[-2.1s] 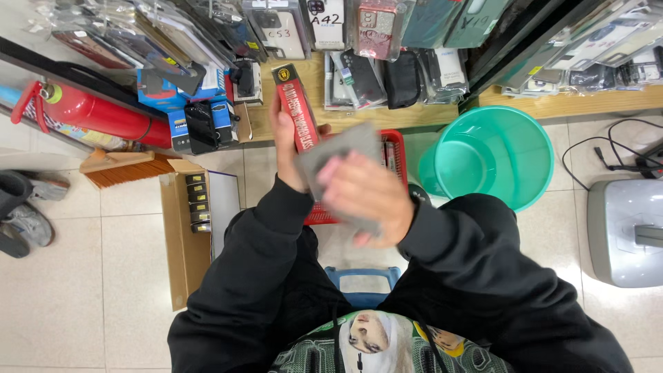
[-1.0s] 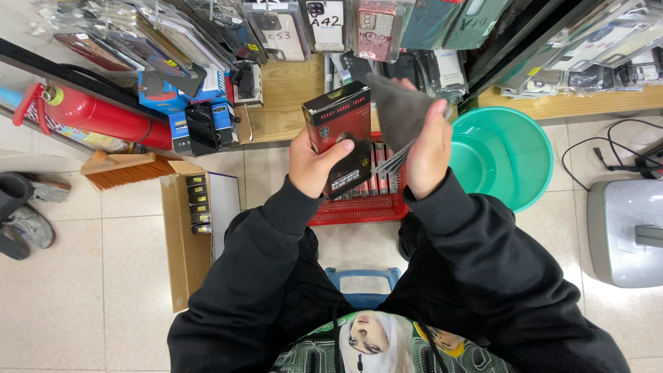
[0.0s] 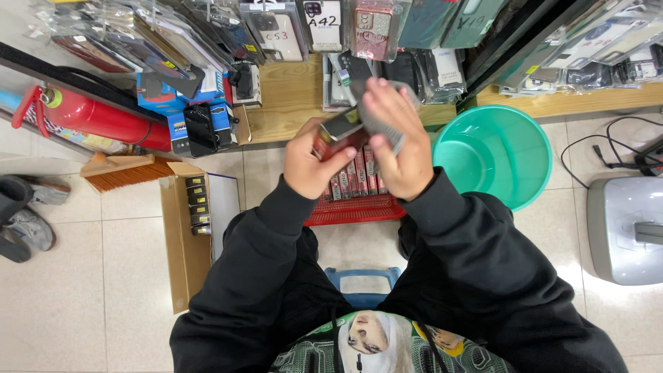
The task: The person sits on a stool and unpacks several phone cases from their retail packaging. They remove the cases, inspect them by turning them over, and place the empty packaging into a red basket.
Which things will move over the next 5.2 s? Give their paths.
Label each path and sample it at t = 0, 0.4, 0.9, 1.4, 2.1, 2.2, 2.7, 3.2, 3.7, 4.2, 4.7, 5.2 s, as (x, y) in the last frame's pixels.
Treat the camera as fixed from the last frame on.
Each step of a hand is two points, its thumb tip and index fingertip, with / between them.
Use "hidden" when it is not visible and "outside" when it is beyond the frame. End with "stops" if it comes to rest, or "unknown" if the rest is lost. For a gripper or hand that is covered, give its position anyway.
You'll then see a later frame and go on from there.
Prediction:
red and black gorilla-print box: (342, 133) (302, 106) (282, 111) (335, 157) (286, 104) (288, 109) (272, 94) (290, 98) (198, 105) (215, 100) (273, 94) (341, 107)
gray cleaning cloth: (385, 116) (369, 124) (358, 132) (344, 132) (367, 128) (364, 137) (341, 170) (358, 150) (364, 130) (313, 12) (327, 2) (327, 2)
left hand: (355, 150)/(345, 127) (261, 93)/(283, 76) (240, 92)/(267, 72) (313, 123)/(346, 112) (251, 94)/(275, 78) (278, 98)/(282, 93) (281, 118)/(250, 104) (317, 121)/(293, 105) (223, 119)/(206, 109) (233, 118)/(225, 108) (278, 117)/(267, 91) (342, 135)/(297, 79)
right hand: (375, 142)/(364, 93) (378, 110)/(354, 105) (375, 140)/(362, 112) (325, 186)/(320, 128) (400, 105)/(377, 92) (392, 110)/(367, 90) (358, 147)/(333, 124) (370, 116)/(355, 114) (382, 95)/(371, 99) outside (365, 28)/(373, 26) (372, 112)/(378, 84)

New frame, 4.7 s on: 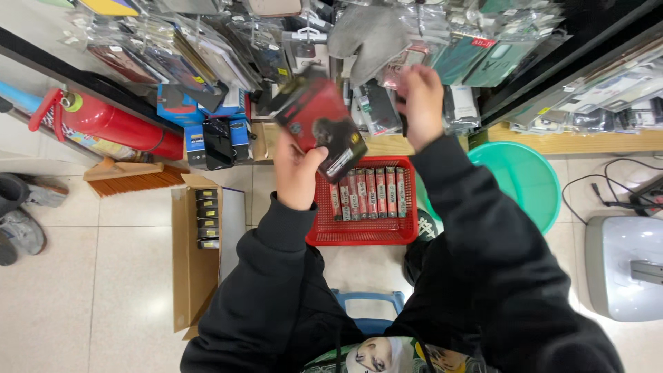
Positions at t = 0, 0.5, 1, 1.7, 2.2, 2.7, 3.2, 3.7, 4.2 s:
red and black gorilla-print box: (319, 124) (388, 144) (404, 160) (396, 158) (384, 168) (378, 155) (357, 168) (377, 152) (389, 144)
left hand: (322, 147)/(313, 121) (387, 170)/(350, 114) (396, 186)/(397, 124) (388, 186)/(380, 124) (379, 199)/(382, 148) (368, 182)/(357, 124) (377, 169)/(322, 150) (377, 155)/(352, 141) (380, 161)/(365, 129)
right hand: (407, 69)/(411, 66) (416, 151)/(424, 125) (428, 160)/(436, 141) (443, 139)/(435, 120) (411, 153)/(406, 141) (421, 164)/(397, 161) (379, 215)/(393, 199) (399, 184)/(396, 174) (395, 169)/(411, 143)

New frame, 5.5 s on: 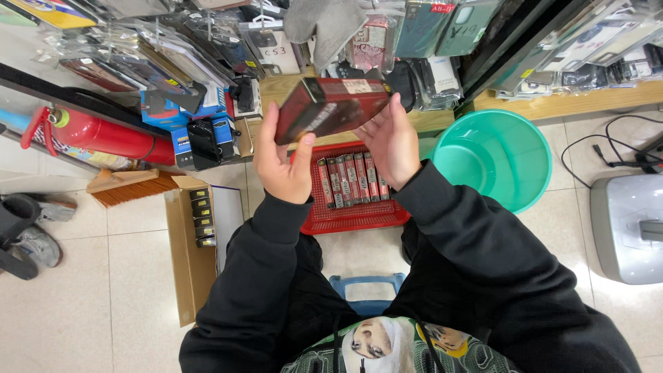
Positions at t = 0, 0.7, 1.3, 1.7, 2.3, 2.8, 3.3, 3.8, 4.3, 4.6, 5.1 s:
red and black gorilla-print box: (331, 109) (282, 92) (332, 183) (334, 185) (333, 182) (333, 197) stops
stack of white sleeves: hidden (410, 62) (394, 88) (385, 87) (371, 123) (380, 149) (338, 129) (328, 121) (329, 120) (328, 117) (332, 113)
left hand: (307, 135)/(270, 108) (271, 122)/(242, 120) (345, 195)/(340, 199) (349, 200)/(349, 202) (333, 201)/(334, 209) (347, 119)/(370, 128) (338, 140)/(342, 122) (321, 136)/(321, 118) (319, 133)/(312, 113) (310, 128)/(309, 112) (295, 121)/(284, 102)
right hand: (396, 95)/(364, 90) (447, 62)/(442, 58) (433, 80)/(425, 77) (422, 82)/(414, 79) (399, 97)/(396, 99) (381, 108)/(388, 87) (351, 147)/(358, 134) (345, 140)/(345, 146) (350, 137)/(348, 144) (352, 133)/(348, 140) (366, 126)/(361, 130)

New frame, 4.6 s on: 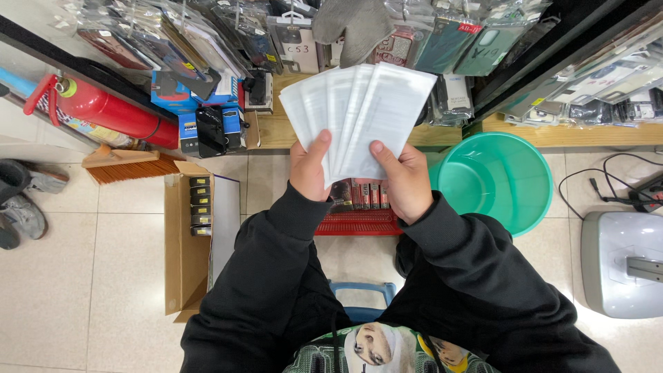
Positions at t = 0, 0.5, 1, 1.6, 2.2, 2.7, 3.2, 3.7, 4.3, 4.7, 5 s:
stack of white sleeves: (355, 119) (358, 116) (345, 133) (328, 124) (375, 175) (372, 167) (372, 170) (371, 183) stops
single white sleeve: hidden hidden hidden hidden hidden hidden hidden hidden (344, 145) (343, 154) (363, 146)
left hand: (331, 128)/(332, 112) (318, 119)/(307, 98) (340, 133)/(334, 116) (359, 135)/(308, 111) (333, 138)/(308, 113) (351, 153)/(335, 126) (347, 160)/(333, 138) (345, 159)/(332, 140) (316, 133)/(287, 104) (317, 112)/(369, 116) (332, 100)/(389, 107)
right hand: (374, 138)/(368, 144) (387, 133)/(381, 136) (358, 153)/(372, 136) (347, 161)/(358, 158) (374, 182)/(381, 183) (361, 189)/(387, 181) (379, 182)/(380, 184) (329, 211)/(325, 201) (342, 156)/(344, 154) (349, 175)/(345, 181) (362, 176)/(365, 199)

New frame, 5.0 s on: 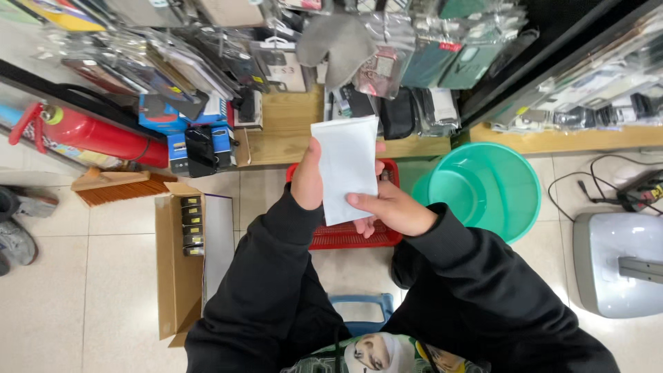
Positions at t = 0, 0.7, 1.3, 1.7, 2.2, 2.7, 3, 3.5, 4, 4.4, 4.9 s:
single white sleeve: (347, 170) (330, 186) (330, 194) (314, 195) (369, 262) (372, 257) (380, 262) (365, 262) (355, 257) (335, 228) (331, 226)
black glass screen protector: hidden hidden (324, 147) (299, 135) (385, 200) (382, 184) (408, 171) (370, 206) (358, 221) (339, 212) (336, 214)
left hand: (314, 127)/(371, 131) (274, 159)/(362, 156) (303, 167)/(360, 180) (279, 166)/(333, 165) (373, 238)/(396, 227) (371, 229)/(403, 226) (381, 242)/(411, 234) (344, 194)/(396, 204) (335, 189)/(380, 196) (315, 185)/(357, 181) (308, 181)/(361, 185)
right hand: (348, 199)/(353, 221) (336, 224)/(334, 229) (336, 218)/(326, 213) (348, 212)/(339, 205) (412, 190)/(360, 163) (417, 169)/(370, 157) (460, 128)/(414, 118) (399, 150)/(364, 155) (396, 163)/(362, 150) (367, 209)/(356, 154) (353, 216)/(345, 160)

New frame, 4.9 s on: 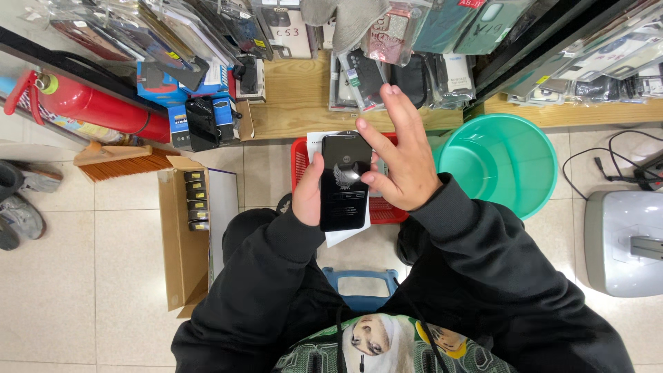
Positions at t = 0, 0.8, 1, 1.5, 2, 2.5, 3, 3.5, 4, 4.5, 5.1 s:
single white sleeve: (340, 195) (319, 176) (303, 168) (331, 184) (331, 182) (310, 172) (341, 191) (305, 169) (341, 191) (341, 191) (334, 186)
black glass screen protector: (345, 182) (325, 173) (309, 162) (334, 179) (337, 180) (316, 166) (345, 187) (314, 161) (341, 185) (347, 188) (337, 181)
left hand: (315, 147)/(372, 151) (283, 136)/(346, 135) (268, 131)/(333, 126) (301, 153)/(354, 140) (309, 152)/(352, 139) (276, 138)/(337, 128) (316, 156)/(362, 156) (274, 137)/(333, 125) (300, 148)/(361, 145) (317, 153)/(366, 155) (319, 151)/(348, 137)
right hand: (363, 183)/(355, 122) (338, 227)/(315, 175) (332, 257)/(301, 213) (353, 226)/(324, 187) (373, 201)/(347, 148) (333, 251)/(303, 215) (374, 189)/(345, 148) (328, 262)/(298, 225) (346, 224)/(318, 187) (371, 195)/(351, 138) (338, 243)/(309, 207)

